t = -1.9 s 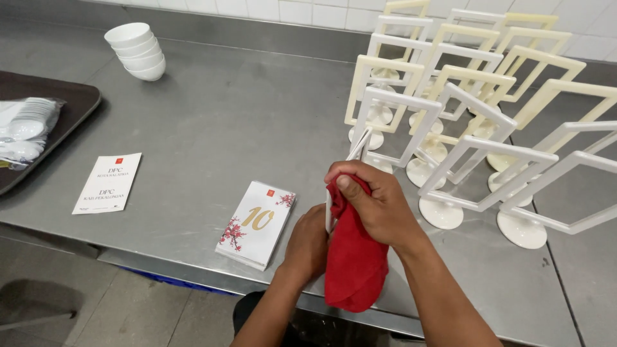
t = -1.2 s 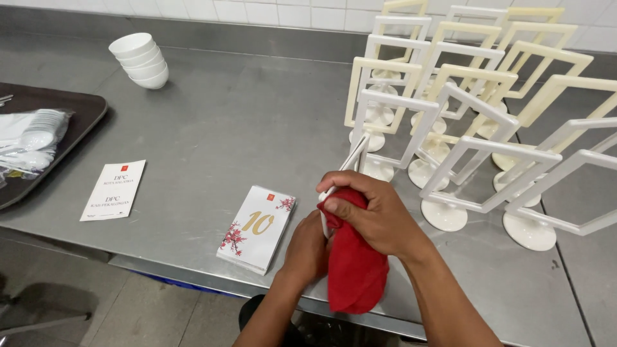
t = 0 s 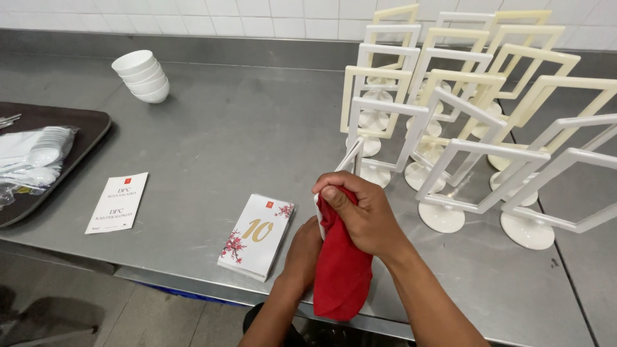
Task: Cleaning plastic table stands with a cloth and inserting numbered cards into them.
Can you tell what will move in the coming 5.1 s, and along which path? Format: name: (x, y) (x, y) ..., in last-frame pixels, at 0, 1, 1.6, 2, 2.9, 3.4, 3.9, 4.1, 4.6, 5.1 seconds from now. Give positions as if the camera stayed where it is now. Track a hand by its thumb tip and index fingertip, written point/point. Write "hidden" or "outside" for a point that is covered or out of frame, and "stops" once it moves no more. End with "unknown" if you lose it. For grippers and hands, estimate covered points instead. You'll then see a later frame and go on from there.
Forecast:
red cloth: (341, 262) (377, 250) (333, 241) (332, 274) (346, 261) (460, 310) (447, 275) (448, 273) (401, 267) (401, 265)
white plastic table stand: (339, 175) (339, 193) (341, 178) (339, 181) (339, 195) stops
left hand: (338, 237)/(343, 235) (309, 238)/(300, 181) (311, 204)/(332, 162) (314, 194)/(320, 160) (320, 196)/(327, 169) (335, 220)/(338, 197) (328, 218)/(340, 201) stops
right hand: (322, 188)/(308, 190) (395, 192)/(397, 173) (340, 209)/(331, 196) (333, 225)/(318, 213) (358, 195)/(362, 197) (451, 247)/(457, 233) (386, 250)/(378, 226) (389, 232)/(388, 208) (345, 250)/(341, 237) (346, 247)/(343, 231)

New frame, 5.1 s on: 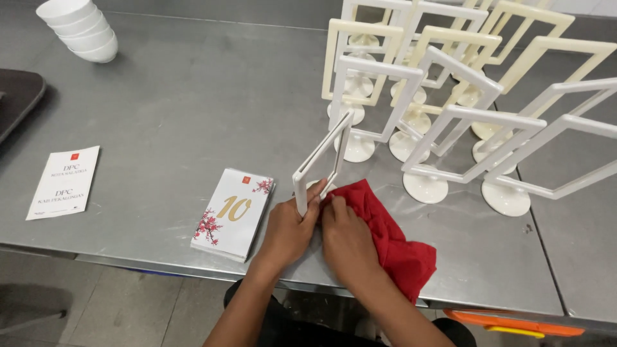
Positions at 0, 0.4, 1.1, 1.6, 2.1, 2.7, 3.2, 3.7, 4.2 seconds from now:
red cloth: (388, 241) (389, 232) (435, 239) (396, 214) (394, 225) (392, 236) (383, 236) (402, 215) (403, 216)
white plastic table stand: (325, 166) (321, 165) (314, 163) stops
right hand: (332, 224)/(328, 207) (330, 214)/(327, 199) (380, 216)/(370, 193) (336, 206)/(327, 201) (329, 227)/(323, 230) (328, 235)/(321, 232) (316, 232)/(316, 237) (345, 203)/(332, 203) (349, 215)/(333, 213)

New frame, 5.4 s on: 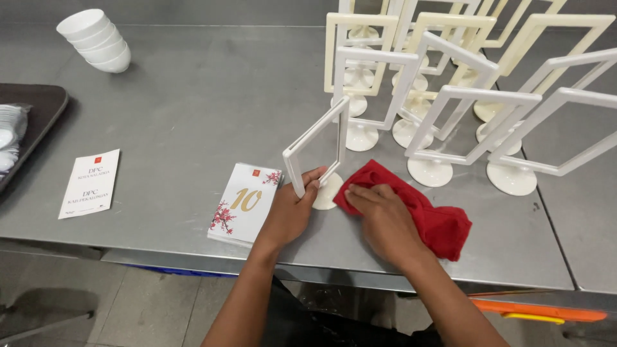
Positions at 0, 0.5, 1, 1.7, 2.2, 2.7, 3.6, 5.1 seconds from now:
red cloth: (418, 210) (441, 228) (430, 250) (406, 198) (395, 220) (408, 192) (390, 226) (371, 210)
white plastic table stand: (318, 152) (326, 164) stops
left hand: (315, 181)/(327, 166) (333, 184)/(331, 172) (334, 174)/(331, 174) (331, 168)/(329, 157) (333, 170)/(333, 161) (334, 170)/(330, 160) (327, 167)/(332, 160) (335, 177)/(336, 164)
right hand: (366, 209)/(345, 199) (384, 197)/(374, 171) (378, 244)/(356, 212) (347, 196)/(335, 192) (333, 229)/(320, 225) (349, 186)/(336, 187) (337, 220)/(322, 197) (389, 207)/(371, 174)

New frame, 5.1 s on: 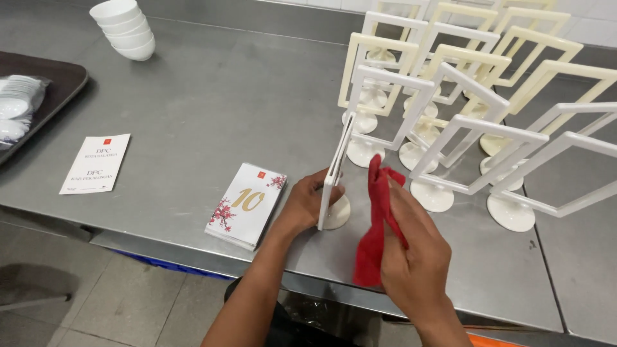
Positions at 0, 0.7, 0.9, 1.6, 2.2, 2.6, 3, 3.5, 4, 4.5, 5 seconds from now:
red cloth: (376, 224) (353, 231) (361, 236) (348, 195) (352, 202) (384, 197) (393, 195) (348, 189) stops
left hand: (341, 189)/(344, 177) (338, 192)/(344, 178) (342, 185)/(346, 179) (350, 189)/(344, 137) (347, 188)/(344, 143) (339, 196)/(344, 157) (341, 194)/(345, 157) (303, 198)/(308, 172) (296, 202)/(302, 178) (296, 207)/(301, 183) (296, 209)/(301, 186)
right hand: (394, 223)/(381, 189) (345, 248)/(320, 224) (355, 261)/(332, 233) (364, 164)/(360, 130) (367, 191)/(357, 163) (345, 181)/(342, 157) (355, 176)/(351, 150) (359, 176)/(353, 148) stops

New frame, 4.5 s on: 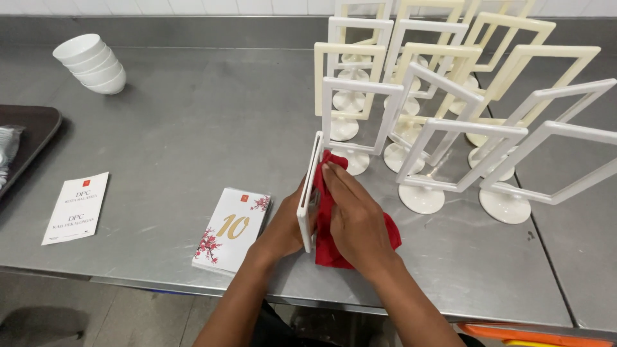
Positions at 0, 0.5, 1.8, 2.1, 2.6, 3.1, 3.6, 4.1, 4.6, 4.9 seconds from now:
red cloth: (326, 214) (325, 211) (378, 233) (384, 246) (392, 269) (412, 256) (378, 269) (392, 263) (394, 224) (400, 255)
left hand: (284, 226)/(287, 199) (283, 229)/(287, 204) (318, 198)/(324, 178) (318, 200)/(323, 182) (290, 194)/(300, 176) (304, 232)/(307, 210) (302, 232)/(307, 211) (302, 235)/(307, 213) (301, 234)/(311, 210) (301, 234)/(311, 215)
right hand: (339, 193)/(324, 167) (338, 192)/(324, 169) (331, 224)/(322, 202) (339, 258)/(320, 237) (417, 249)/(392, 211) (359, 234)/(341, 212) (318, 265)/(305, 245) (333, 263)/(314, 243) (326, 222)/(316, 208) (341, 255)/(323, 231)

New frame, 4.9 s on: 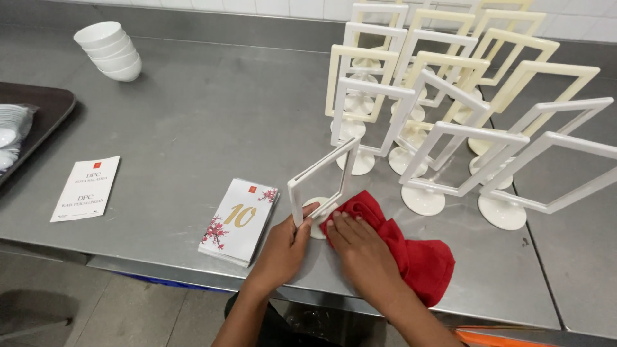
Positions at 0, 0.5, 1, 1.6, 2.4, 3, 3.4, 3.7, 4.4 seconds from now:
red cloth: (401, 249) (380, 261) (406, 236) (416, 254) (430, 280) (442, 290) (421, 272) (420, 248) (419, 251)
left hand: (309, 221)/(319, 205) (308, 220)/(318, 204) (307, 218)/(319, 202) (307, 217)/(320, 206) (323, 195)/(315, 187) (323, 188)/(325, 179) (328, 188)/(330, 185) (330, 186)/(326, 179) (328, 188)/(328, 179)
right hand: (344, 247)/(328, 223) (315, 257)/(301, 238) (349, 223)/(332, 214) (361, 246)/(340, 228) (381, 270)/(363, 233) (447, 262)/(440, 242) (391, 260)/(377, 235) (366, 219)/(357, 200) (368, 241)/(349, 231)

